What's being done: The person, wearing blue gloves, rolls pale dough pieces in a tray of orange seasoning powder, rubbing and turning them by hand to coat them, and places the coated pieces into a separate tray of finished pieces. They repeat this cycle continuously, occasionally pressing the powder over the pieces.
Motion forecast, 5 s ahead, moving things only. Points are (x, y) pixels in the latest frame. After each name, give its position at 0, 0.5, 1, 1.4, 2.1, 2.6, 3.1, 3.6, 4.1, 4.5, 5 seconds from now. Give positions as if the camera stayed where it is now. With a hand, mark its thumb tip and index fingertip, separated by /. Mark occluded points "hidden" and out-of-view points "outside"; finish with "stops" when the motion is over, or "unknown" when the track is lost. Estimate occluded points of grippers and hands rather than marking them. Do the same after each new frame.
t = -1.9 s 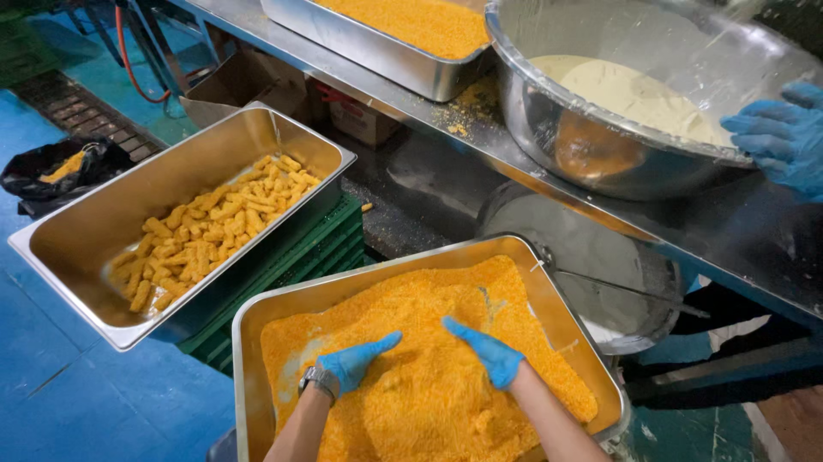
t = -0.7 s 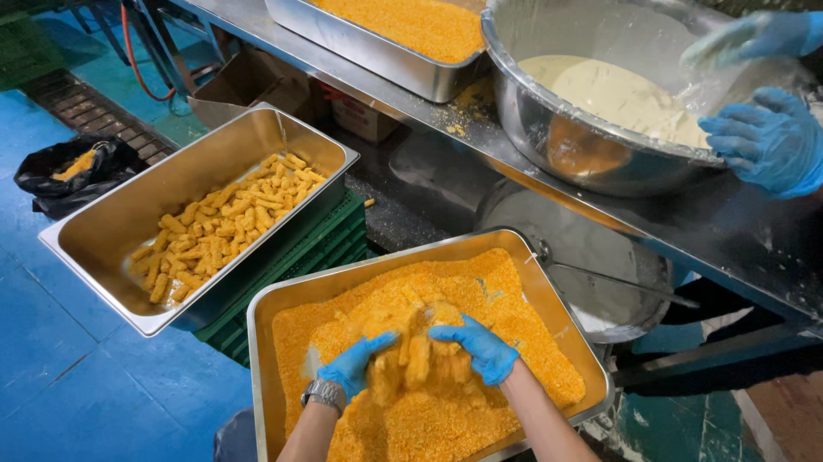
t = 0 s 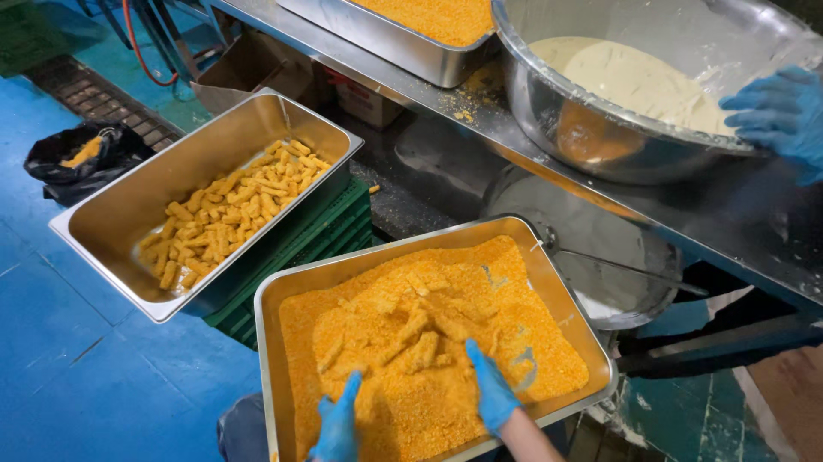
bunch of crumb-coated dough sticks: (414, 341) (423, 328) (423, 332) (403, 344) (419, 355) (421, 366) (422, 327) (406, 326) (419, 338) (405, 325) (413, 352)
left hand: (366, 378)/(345, 368) (409, 354)/(391, 321) (399, 343)/(392, 333) (362, 420)/(331, 406) (397, 369)/(409, 371) (397, 386)/(392, 389) (383, 319)/(369, 313) (383, 305)/(376, 310) (381, 307)/(374, 301) (402, 284)/(381, 280) (355, 318)/(343, 326)
right hand: (470, 347)/(460, 353) (450, 314)/(463, 290) (464, 357)/(466, 350) (514, 354)/(526, 350) (444, 353)/(444, 346) (457, 354)/(463, 355) (469, 276)/(481, 272) (422, 294)/(408, 296) (487, 276)/(489, 277) (404, 293)/(397, 283) (475, 313)/(470, 318)

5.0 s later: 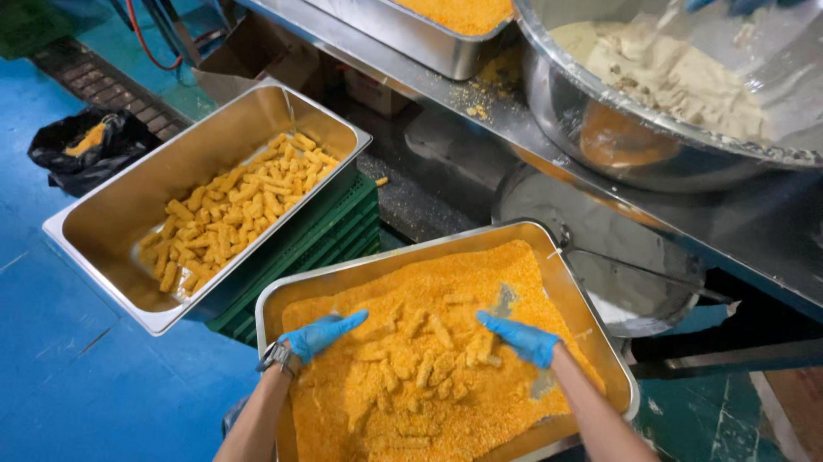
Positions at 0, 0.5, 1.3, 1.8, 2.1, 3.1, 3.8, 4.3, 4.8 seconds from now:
bunch of crumb-coated dough sticks: (419, 353) (422, 345) (426, 353) (451, 354) (445, 368) (409, 362) (415, 353) (423, 351) (427, 343)
left hand: (361, 318)/(349, 324) (419, 315)/(424, 307) (409, 321)/(394, 308) (452, 366)/(437, 347) (442, 376)/(426, 348) (384, 346)/(398, 315) (410, 338)/(401, 316) (418, 325)/(424, 323) (415, 336)/(419, 326)
right hand: (484, 315)/(479, 318) (453, 310)/(453, 305) (459, 326)/(469, 319) (495, 344)/(507, 335) (466, 369)/(472, 364) (432, 331)/(432, 324) (471, 348)/(474, 322) (436, 329)/(436, 319) (444, 331)/(437, 321)

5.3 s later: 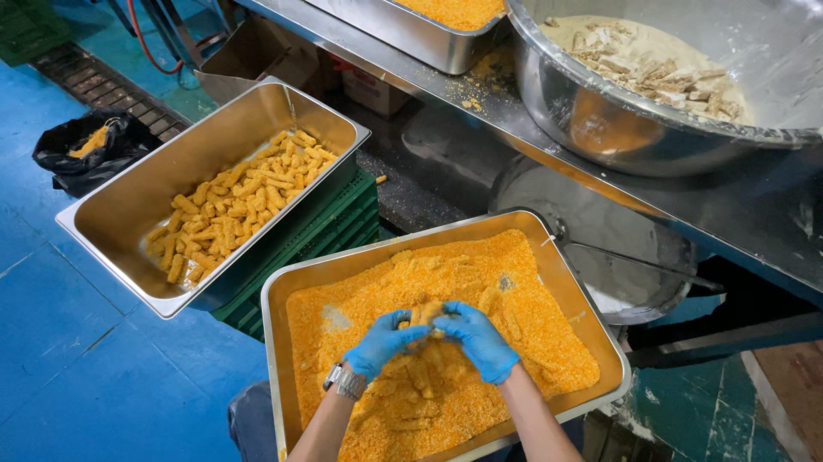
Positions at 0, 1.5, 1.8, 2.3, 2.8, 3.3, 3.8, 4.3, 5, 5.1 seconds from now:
bunch of crumb-coated dough sticks: (424, 329) (408, 354) (414, 333) (422, 337) (413, 373) (413, 362) (437, 299) (433, 358) (402, 375) (402, 364)
left hand: (424, 330)/(422, 318) (343, 291)/(318, 304) (363, 254)/(364, 252) (415, 297)/(412, 287) (345, 320)/(319, 328) (381, 311)/(372, 319) (435, 295)/(434, 280) (440, 310)/(422, 281) (329, 389)/(349, 389) (357, 374)/(371, 377)
right hand: (441, 318)/(434, 309) (516, 270)/(528, 285) (463, 235)/(454, 244) (435, 296)/(426, 279) (525, 293)/(528, 311) (461, 302)/(441, 306) (458, 287)/(460, 262) (482, 287)/(485, 279) (462, 356)/(432, 359) (434, 354)/(414, 360)

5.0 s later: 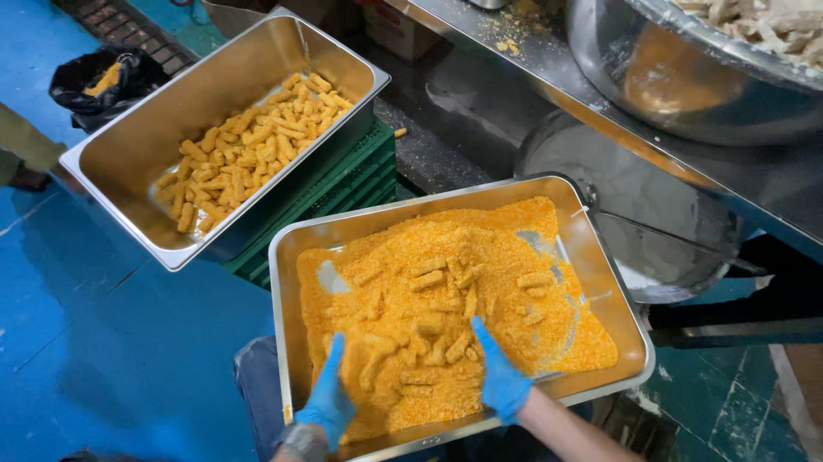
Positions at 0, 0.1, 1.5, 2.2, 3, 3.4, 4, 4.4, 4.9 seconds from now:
bunch of crumb-coated dough sticks: (411, 336) (411, 325) (418, 323) (418, 339) (404, 311) (418, 318) (438, 304) (433, 313) (450, 301)
left hand: (339, 344)/(358, 344) (366, 332)/(380, 334) (409, 343)/(406, 324) (402, 373)/(378, 382) (366, 278)/(371, 278) (404, 285)/(411, 280) (370, 257)/(360, 261) (413, 278)/(425, 276) (432, 267)/(428, 256)
right hand: (473, 323)/(442, 323) (445, 318)/(425, 322) (419, 347)/(419, 327) (420, 350)/(418, 356) (435, 312)/(404, 308) (450, 306)/(449, 300) (511, 290)/(495, 274) (452, 283)/(447, 272) (489, 265)/(491, 251)

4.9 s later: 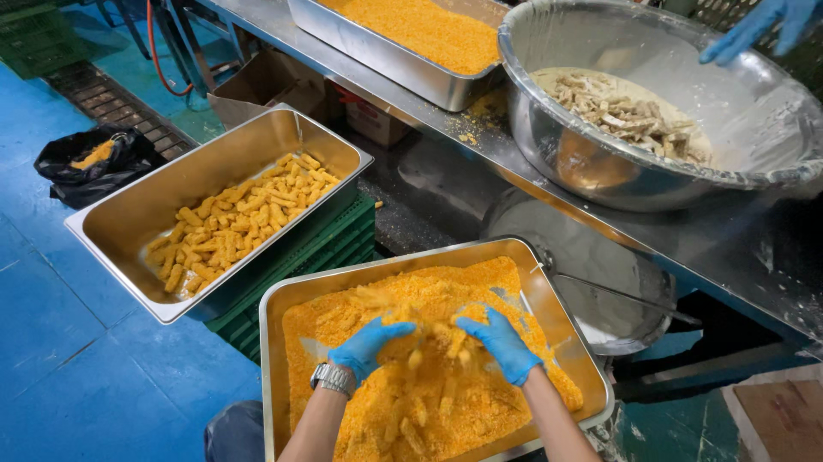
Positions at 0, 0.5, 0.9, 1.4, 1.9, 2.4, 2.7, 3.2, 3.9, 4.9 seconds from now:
bunch of crumb-coated dough sticks: (427, 359) (415, 397) (400, 385) (413, 382) (417, 409) (409, 399) (408, 398) (393, 402) (399, 395) (406, 403)
left hand: (410, 324)/(405, 316) (339, 358)/(315, 380) (385, 365)/(382, 371) (388, 347)/(385, 346) (361, 380)/(341, 372) (360, 372)/(351, 358) (402, 391)/(408, 391) (377, 414)/(358, 398) (404, 392)/(379, 374) (395, 391)/(391, 398)
right hand: (462, 321)/(464, 310) (491, 377)/(492, 391) (415, 366)/(400, 373) (443, 351)/(443, 333) (459, 397)/(461, 403) (406, 403)/(421, 397) (398, 411)/(409, 385) (407, 424)/(424, 396) (418, 367)/(415, 348) (424, 381)/(421, 387)

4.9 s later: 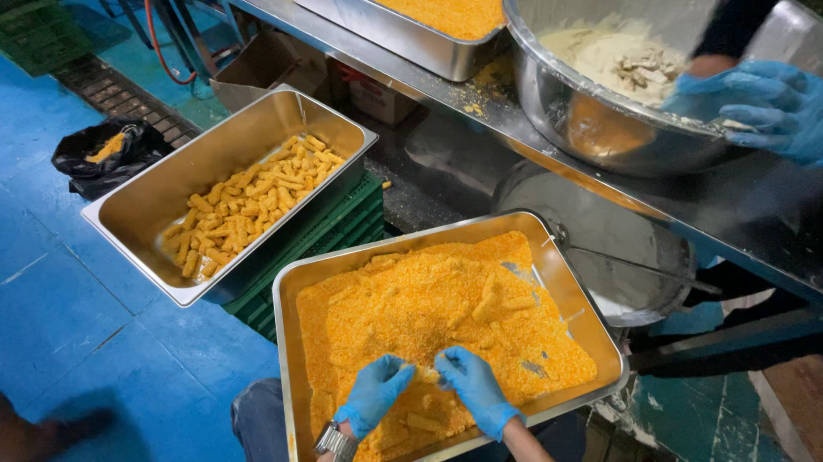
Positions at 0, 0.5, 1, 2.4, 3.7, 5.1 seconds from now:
bunch of crumb-coated dough sticks: (422, 379) (400, 347) (430, 354) (427, 366) (439, 361) (439, 349)
left hand: (410, 367)/(406, 374) (400, 350)/(389, 350) (339, 297)/(319, 315) (363, 332)/(342, 339) (363, 353)/(349, 329) (402, 343)/(395, 319)
right hand: (438, 357)/(436, 362) (401, 369)/(404, 358) (528, 285)/(542, 301) (485, 347)/(485, 363) (496, 337)/(485, 329) (479, 298)/(474, 305)

